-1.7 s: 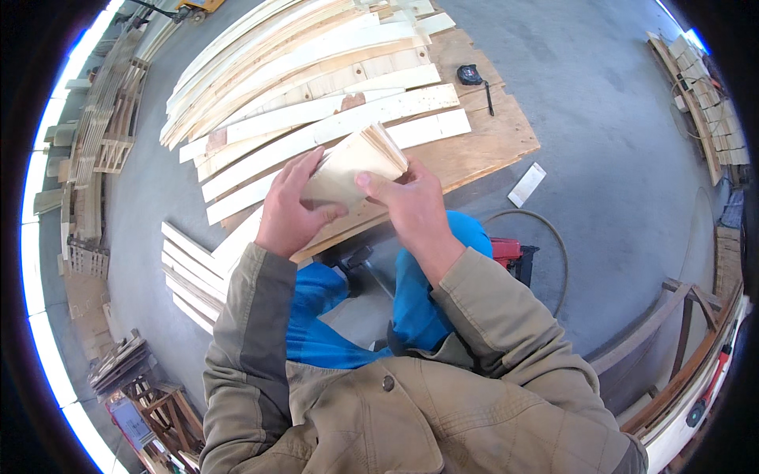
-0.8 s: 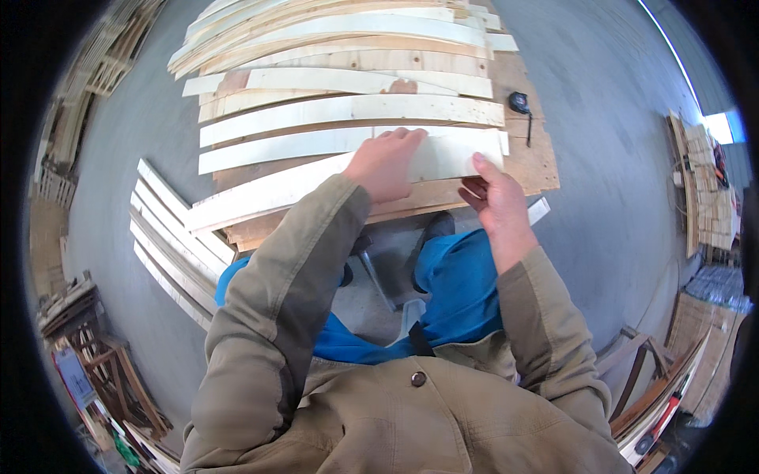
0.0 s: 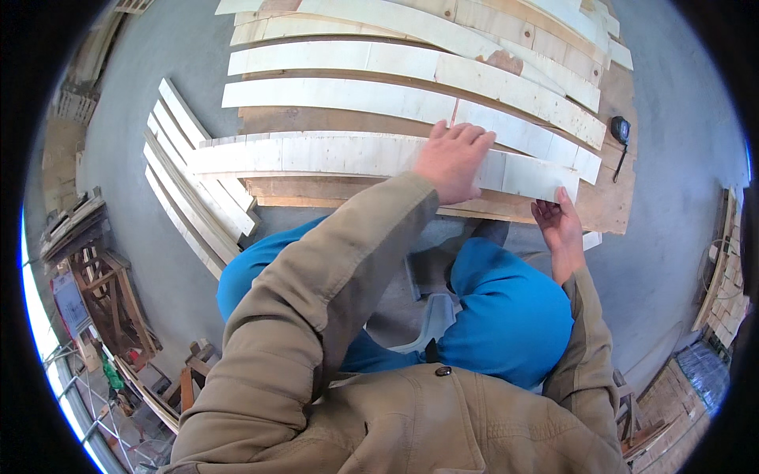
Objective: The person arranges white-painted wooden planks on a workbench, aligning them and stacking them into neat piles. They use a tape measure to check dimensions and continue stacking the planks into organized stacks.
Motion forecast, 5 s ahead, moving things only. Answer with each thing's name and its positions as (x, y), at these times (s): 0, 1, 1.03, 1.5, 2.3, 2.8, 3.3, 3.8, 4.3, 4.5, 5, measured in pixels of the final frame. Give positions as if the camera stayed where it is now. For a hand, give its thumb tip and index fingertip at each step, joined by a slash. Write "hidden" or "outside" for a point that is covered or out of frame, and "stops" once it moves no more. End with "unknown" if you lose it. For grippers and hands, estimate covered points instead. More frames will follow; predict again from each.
bundle of white wooden planks: (379, 156) (431, 162) (431, 161) (432, 160) (433, 158) (434, 159) (436, 159) (445, 162) (431, 164) (407, 164) (400, 169)
left hand: (473, 187)/(488, 136) (420, 180)/(437, 141) (420, 180)/(438, 141) (422, 180)/(439, 140) (420, 179)/(437, 140) (418, 177)/(439, 140) (419, 181)/(438, 139) (423, 180)/(439, 139) (392, 158)/(362, 134) (328, 157)/(324, 172) (305, 150)/(316, 166)
right hand: (561, 188)/(551, 186) (542, 184)/(535, 183) (542, 185)/(534, 184) (537, 188)/(539, 197) (536, 186)/(539, 198) (537, 187)/(540, 198) (551, 191)/(553, 196) (579, 181)/(567, 185) (573, 177)/(564, 189) (575, 179)/(568, 189) (578, 193)/(573, 192)

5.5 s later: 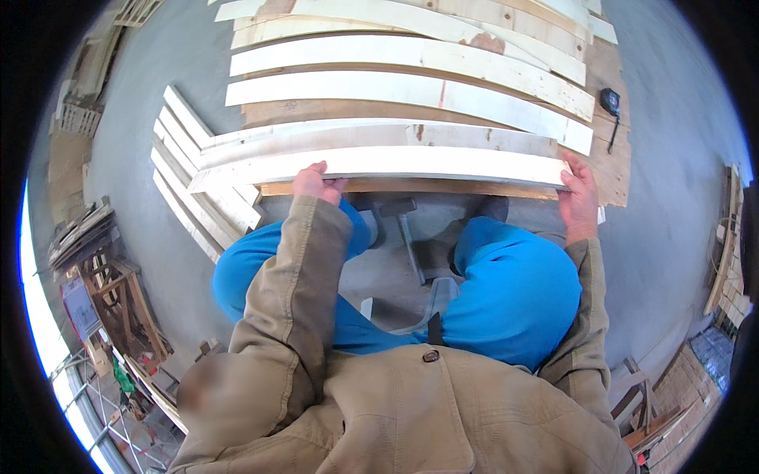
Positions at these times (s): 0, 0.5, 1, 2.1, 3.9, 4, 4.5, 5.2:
bundle of white wooden planks: (377, 164) (396, 151) (408, 145) (408, 147) (358, 190) (357, 190) (360, 189) (366, 187)
pale plank with brown knots: (377, 137) (377, 137) (377, 137) (377, 137) (359, 143) (359, 143) (354, 130) (361, 113)
left hand: (320, 162)/(323, 158) (314, 157)/(320, 152) (316, 150)/(327, 152) (322, 155)/(328, 163) (338, 191)/(340, 188) stops
right hand: (564, 172)/(566, 155) (560, 169)/(560, 159) (554, 162)/(555, 153) (525, 164)/(549, 159) (509, 164)/(505, 125) (507, 165)/(501, 127) (512, 141)/(503, 124) (507, 111)/(509, 107)

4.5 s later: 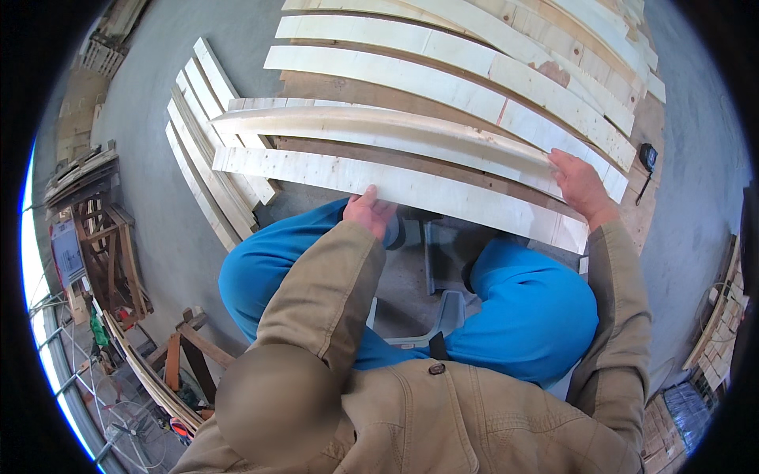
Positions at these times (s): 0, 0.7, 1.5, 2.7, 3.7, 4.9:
bundle of white wooden planks: (391, 186) (399, 186) (403, 179) (419, 190) (445, 186) (461, 190)
pale plank with brown knots: (391, 123) (404, 107) (405, 109) (408, 132) (435, 139) (435, 139)
left hand: (371, 185)/(371, 180) (370, 183)/(372, 180) (372, 177)/(371, 172) (339, 173)/(346, 173) (325, 160)/(331, 158) (332, 154)/(339, 149)
right hand: (555, 173)/(551, 155) (558, 144)/(560, 140) (556, 145)/(560, 142) (543, 174)/(546, 165) (574, 238)/(580, 225) (592, 250)/(596, 240)

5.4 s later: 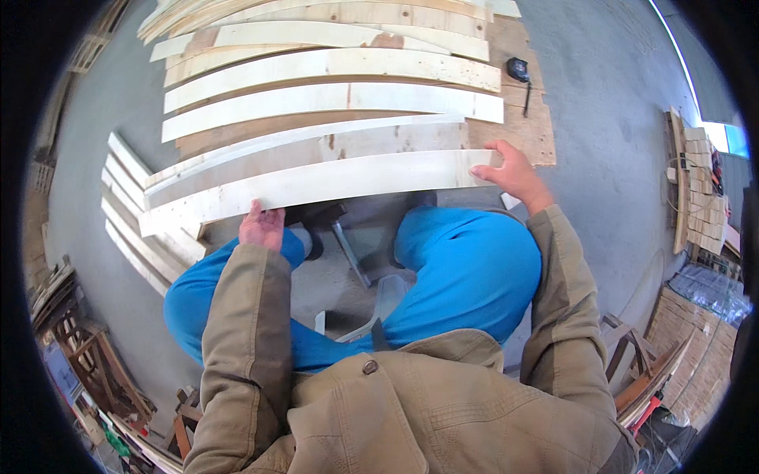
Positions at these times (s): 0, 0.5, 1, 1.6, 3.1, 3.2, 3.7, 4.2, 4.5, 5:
bundle of white wooden planks: (314, 182) (322, 167) (326, 161) (330, 148) (341, 157) (344, 158) (298, 171) (323, 154) (345, 146) (371, 142)
left hand: (251, 201)/(257, 196) (246, 193)/(251, 188) (252, 187)/(260, 192) (248, 176)/(255, 181) (285, 187)/(277, 160) (286, 187)/(276, 163) (290, 177)/(287, 161) (298, 169)/(296, 145) (287, 166)/(291, 140) (350, 166)/(357, 124)
right hand: (474, 169)/(486, 145) (460, 150)/(466, 139) (458, 145)/(465, 136) (462, 142)/(466, 133) (456, 161)/(468, 138) (457, 161)/(469, 137) (471, 167)/(479, 143) (465, 158)/(476, 134) (449, 159)/(473, 128) (451, 149)/(471, 134)

